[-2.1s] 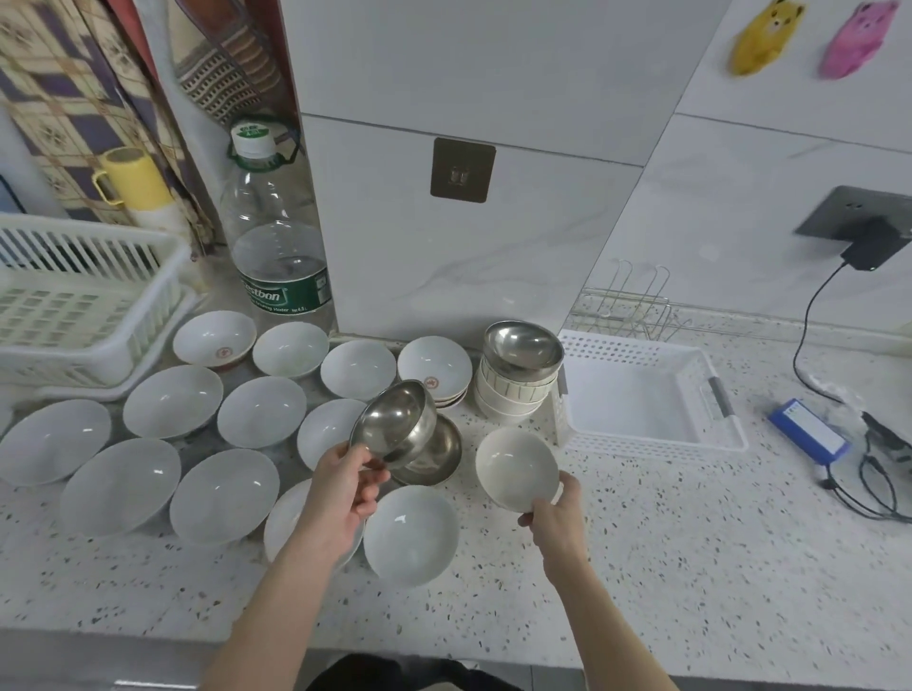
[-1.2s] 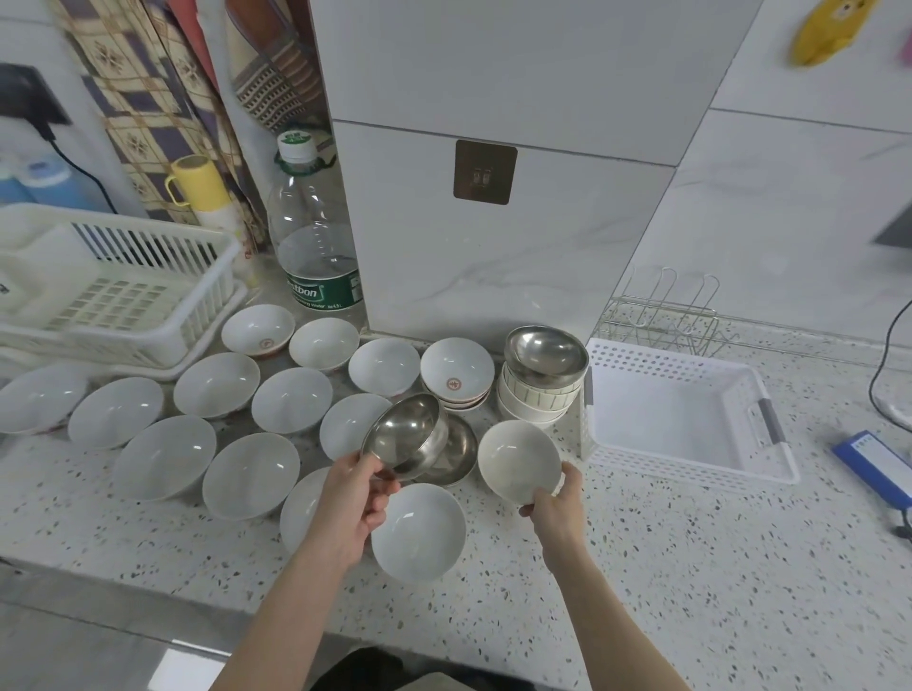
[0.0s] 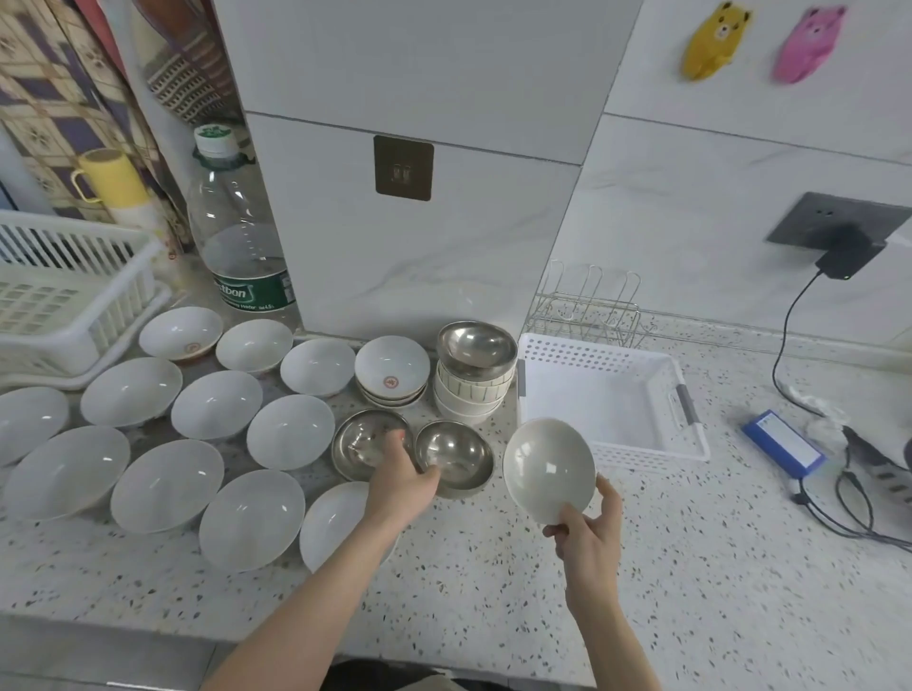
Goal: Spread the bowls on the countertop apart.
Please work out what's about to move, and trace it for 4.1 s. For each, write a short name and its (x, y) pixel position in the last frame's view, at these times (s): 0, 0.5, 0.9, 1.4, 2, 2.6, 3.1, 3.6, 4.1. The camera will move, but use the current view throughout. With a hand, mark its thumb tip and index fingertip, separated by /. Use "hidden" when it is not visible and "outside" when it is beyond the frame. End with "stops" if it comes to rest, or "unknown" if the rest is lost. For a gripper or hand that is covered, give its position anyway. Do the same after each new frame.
large off-white bowl: (549, 470) (522, 512) (473, 538) (449, 549) stops
white bowl with red emblem and orange outside: (392, 366) (392, 366) (392, 366) (392, 366) (392, 366) (392, 366) (390, 366) (376, 356) (318, 348)
small white bowl with patterned outside: hidden hidden hidden hidden hidden hidden hidden (394, 392) (393, 371)
left hand: (435, 463)/(402, 429) (431, 461)/(399, 432) (405, 456)/(392, 433) (368, 457)/(365, 436) (367, 445)/(368, 428) (368, 374)/(347, 361) (366, 378)/(371, 359) (343, 369)/(351, 343) (300, 376)/(308, 361)
right hand: (563, 512)/(582, 473) (550, 553)/(555, 507) (512, 562)/(501, 517) (489, 571)/(477, 526) (478, 549)/(480, 519) (469, 427)/(462, 418) (444, 424)/(436, 419) (429, 411)/(415, 418) (405, 391)/(414, 408)

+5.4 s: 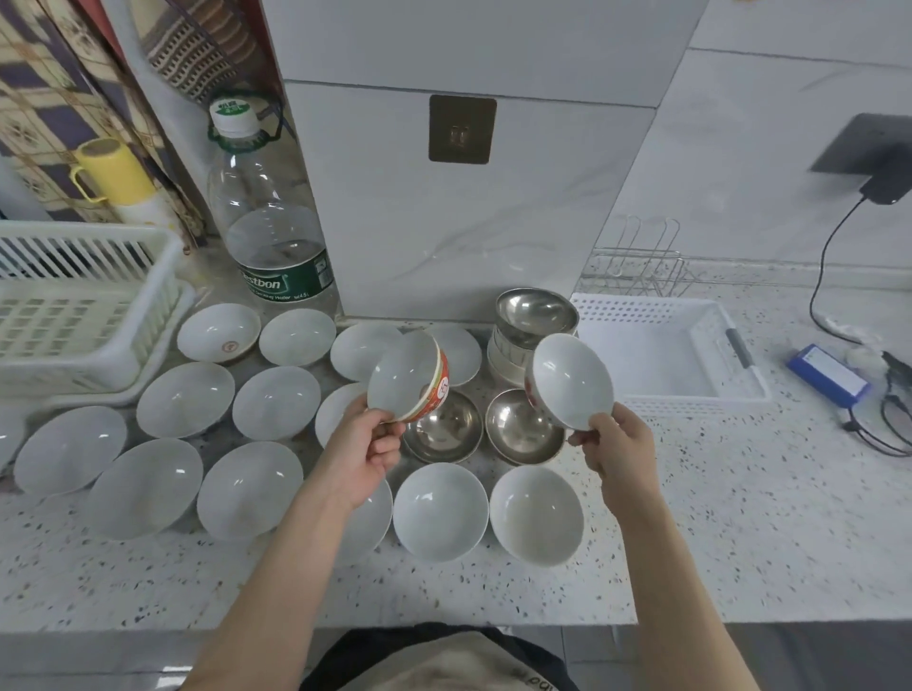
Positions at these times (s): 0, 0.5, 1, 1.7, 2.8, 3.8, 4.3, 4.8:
white bowl with red emblem and orange outside: (409, 376) (464, 392) (493, 400) (504, 415) (532, 434) (650, 511) (636, 526) (627, 527)
small white bowl with patterned outside: (570, 380) (626, 452) (616, 445) (609, 439) stops
left hand: (393, 416)/(393, 403) (448, 428)/(450, 408) (480, 439)/(479, 418) (493, 454)/(488, 421) (514, 472)/(511, 435) (640, 523)/(619, 475) (648, 580)/(619, 476) (632, 577)/(604, 482)
right hand: (596, 430)/(580, 421) (652, 490)/(642, 463) (646, 475)/(635, 446) (637, 465)/(625, 438) (626, 456)/(619, 458) (693, 543)/(705, 551) (674, 547)/(697, 558) (668, 547)/(666, 556)

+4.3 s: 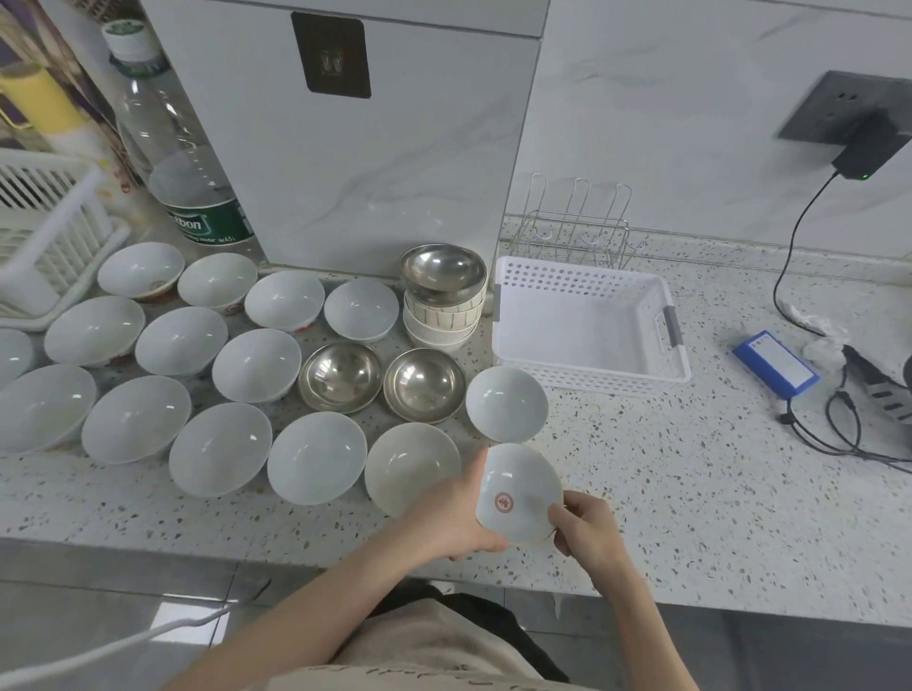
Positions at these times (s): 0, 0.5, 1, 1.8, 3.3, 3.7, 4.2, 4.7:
stainless steel bowl: (443, 272) (443, 272) (443, 272) (443, 271) (313, 293) (432, 332) (597, 417) (603, 415)
cream bowl with dark stripes: (443, 311) (443, 311) (443, 311) (443, 311) (454, 270) (569, 321) (687, 425) (695, 451)
left hand: (504, 543)/(501, 441) (495, 540)/(490, 446) (499, 519)/(477, 433) (419, 273)/(402, 262) (298, 314)/(301, 317) (408, 348)/(403, 336) (580, 420)/(558, 395) (582, 421)/(566, 396)
right hand: (552, 517)/(564, 529) (549, 517)/(543, 525) (550, 456)/(551, 487) (489, 339)/(480, 340) (489, 303)/(479, 305) (592, 367)/(579, 368) (717, 474)/(702, 472) (726, 496)/(719, 499)

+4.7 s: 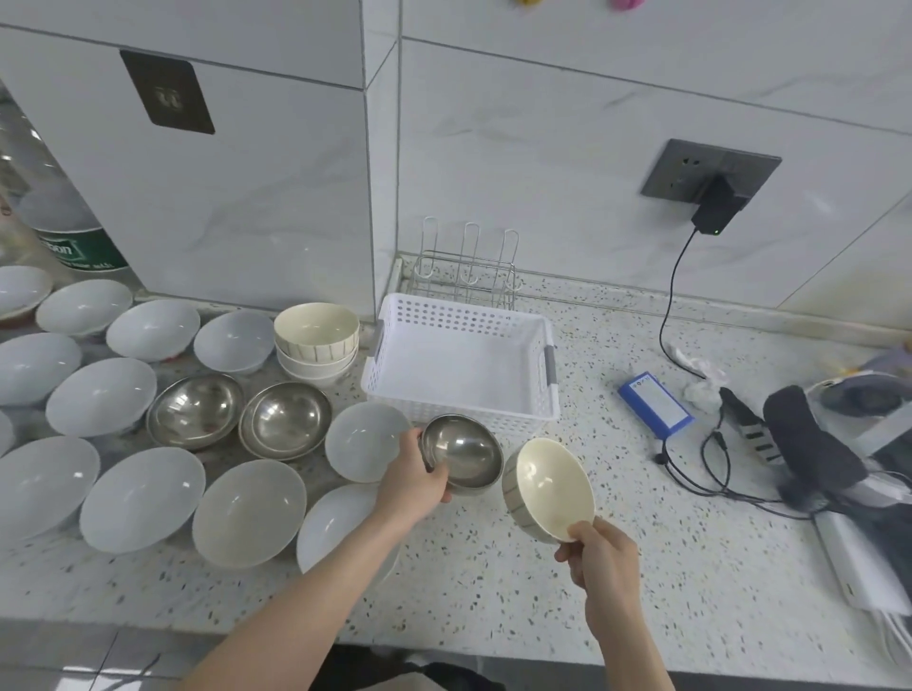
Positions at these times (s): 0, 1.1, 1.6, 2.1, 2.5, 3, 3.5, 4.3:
cream bowl with dark stripes: (549, 490) (490, 544) (458, 553) (449, 548) stops
cream bowl with dark stripes: (316, 332) (316, 332) (316, 332) (316, 332) (316, 332) (316, 332) (324, 330) (212, 318)
small ivory bowl: (316, 365) (316, 365) (316, 365) (316, 365) (316, 365) (316, 365) (316, 365) (322, 340)
left hand: (442, 459)/(430, 433) (407, 469)/(412, 461) (379, 480)/(387, 472) (372, 467)/(376, 466) (335, 456)/(342, 449) (295, 344)/(272, 348) (287, 337)/(298, 318) (178, 347)/(188, 320)
right hand: (575, 538)/(563, 541) (531, 571)/(507, 551) (498, 575)/(479, 548) (506, 505)/(503, 504) (492, 472)/(490, 466) (448, 420)/(458, 404) (396, 398)/(406, 386) (322, 360)/(338, 369)

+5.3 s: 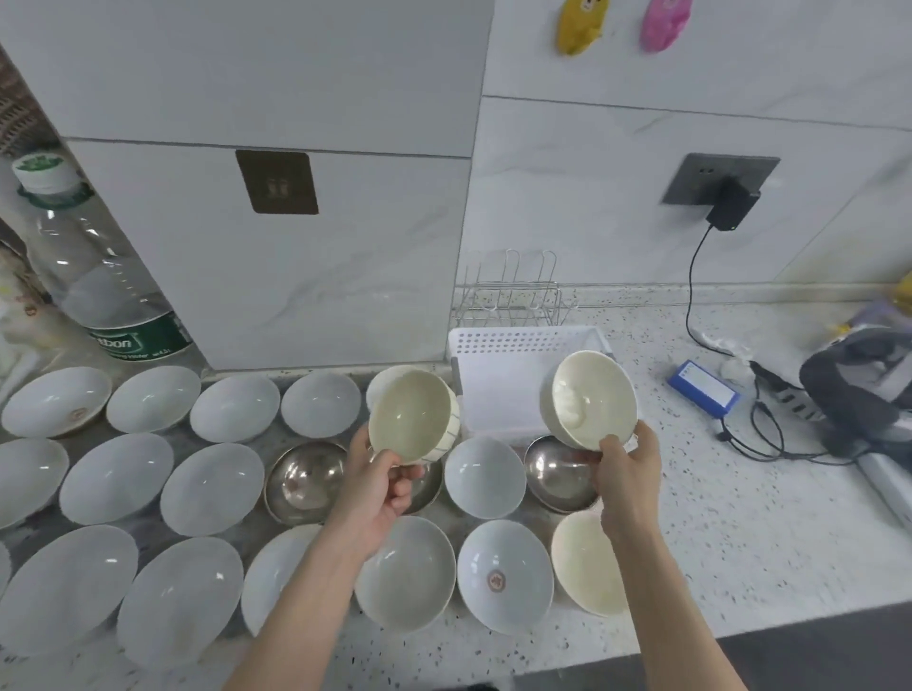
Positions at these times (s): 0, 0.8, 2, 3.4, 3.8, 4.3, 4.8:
cream bowl with dark stripes: (415, 416) (528, 450) (555, 478) (695, 552) (678, 552) (670, 548) (662, 539)
small ivory bowl: (590, 400) (658, 469) (635, 462) stops
left hand: (402, 461)/(397, 420) (524, 490)/(504, 444) (543, 522)/(528, 463) (721, 602)/(662, 511) (702, 606)/(642, 517) (686, 595)/(627, 505) (631, 518)/(626, 507)
right hand: (609, 446)/(621, 416) (687, 504)/(693, 474) (665, 481)/(671, 473) (741, 575)/(725, 563) (724, 573)/(708, 565) (716, 568)/(700, 560) (722, 515)/(715, 502)

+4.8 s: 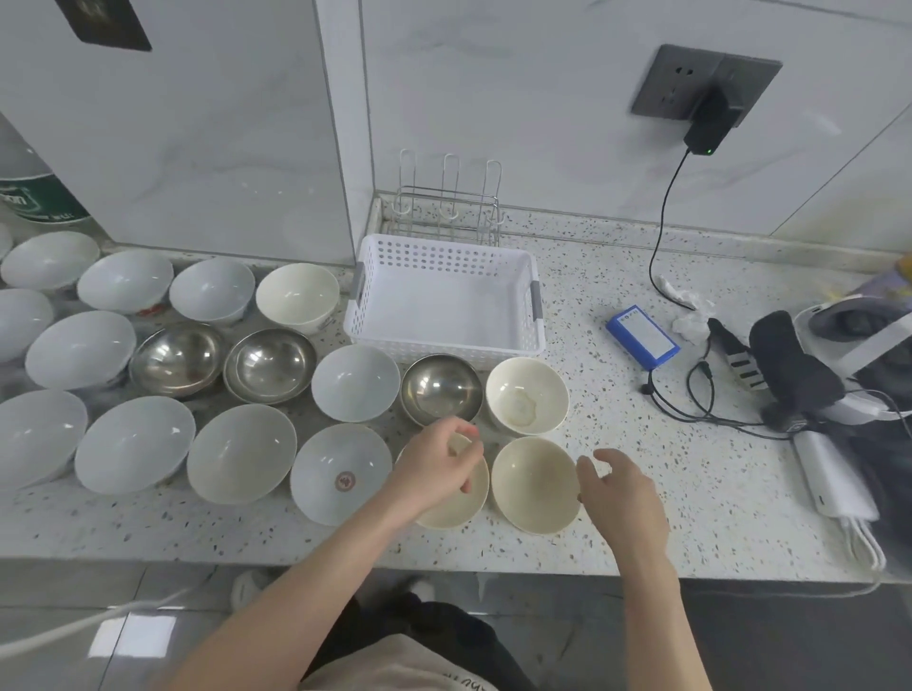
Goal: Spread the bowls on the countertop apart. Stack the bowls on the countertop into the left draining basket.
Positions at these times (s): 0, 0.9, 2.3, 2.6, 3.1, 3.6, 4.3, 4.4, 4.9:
left hand: (479, 441)/(482, 432) outside outside outside outside outside outside outside outside
right hand: (585, 456)/(592, 446) outside outside outside outside outside outside outside outside

